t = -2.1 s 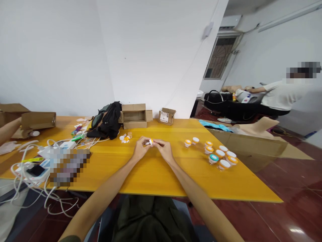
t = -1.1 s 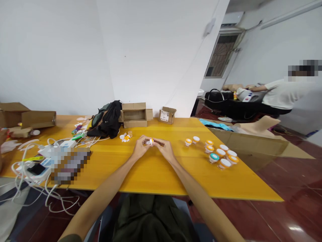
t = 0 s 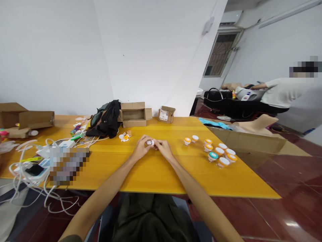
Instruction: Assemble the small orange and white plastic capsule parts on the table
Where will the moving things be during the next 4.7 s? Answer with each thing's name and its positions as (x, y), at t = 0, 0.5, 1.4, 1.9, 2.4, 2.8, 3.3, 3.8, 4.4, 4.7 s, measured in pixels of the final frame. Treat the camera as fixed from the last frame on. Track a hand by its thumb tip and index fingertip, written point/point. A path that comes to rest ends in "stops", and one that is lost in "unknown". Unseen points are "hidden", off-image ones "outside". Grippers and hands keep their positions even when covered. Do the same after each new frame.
orange and white capsule assembly: (150, 143) (152, 143) (178, 146) (193, 148) stops
left hand: (152, 146)/(154, 142) (153, 147)/(154, 139) (132, 138)/(132, 133) (132, 138)/(131, 133) (150, 144)/(150, 139) (147, 144)/(149, 142) (142, 140)/(144, 142) (141, 141)/(143, 143) (140, 142)/(144, 142) (143, 144)/(146, 143)
right hand: (152, 140)/(151, 147) (152, 140)/(152, 142) (182, 146)/(180, 142) (158, 149)/(155, 146) (152, 149)/(151, 140) (150, 146)/(147, 142) (151, 147)/(147, 144) (150, 150)/(148, 149) (150, 151)/(150, 151) (151, 150)/(150, 151)

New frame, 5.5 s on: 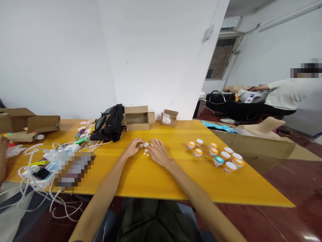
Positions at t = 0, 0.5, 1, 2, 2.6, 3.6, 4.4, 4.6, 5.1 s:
left hand: (142, 146)/(145, 145) (141, 146)/(144, 147) (147, 152)/(147, 151) (149, 153)/(150, 153) (148, 151)/(150, 152) (152, 155)/(153, 156) (141, 149)/(144, 150) (140, 149)/(143, 151) (142, 149)/(143, 153)
right hand: (148, 150)/(144, 147) (150, 151)/(148, 152) (156, 154)/(153, 156) (158, 153)/(154, 154) (154, 157)/(152, 160) (152, 160)/(152, 159) (153, 156)/(151, 156) (155, 154)/(152, 156) (148, 153)/(147, 155)

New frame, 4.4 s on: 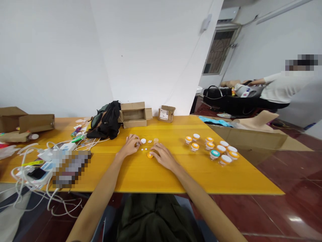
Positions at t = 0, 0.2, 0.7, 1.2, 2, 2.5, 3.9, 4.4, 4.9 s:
left hand: (138, 145)/(142, 147) (138, 145)/(140, 147) (140, 146)/(141, 149) (144, 148)/(144, 151) (145, 147)/(148, 150) (151, 158)/(150, 154) (153, 157)/(154, 151) (144, 149)/(144, 147) (144, 151)/(143, 153)
right hand: (150, 152)/(149, 152) (152, 150)/(150, 152) (145, 149)/(145, 151) (150, 148)/(149, 151) (154, 153)/(152, 155) (154, 153)/(153, 156) (155, 152)/(152, 156) (157, 150)/(154, 154) (154, 153)/(151, 155)

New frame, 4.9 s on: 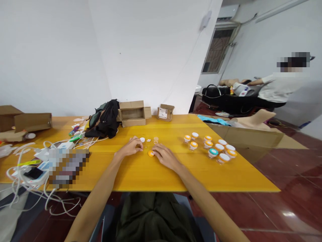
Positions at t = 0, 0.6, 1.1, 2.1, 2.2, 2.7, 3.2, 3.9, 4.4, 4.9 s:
left hand: (143, 150)/(142, 152) (144, 151)/(142, 153) (144, 151)/(143, 153) (150, 152)/(149, 153) (150, 153)/(149, 154) (150, 153)/(150, 156) (149, 153)/(150, 154) (150, 152)/(151, 153) (148, 152)/(150, 152) (142, 145)/(146, 145)
right hand: (153, 152)/(150, 154) (150, 157)/(147, 155) stops

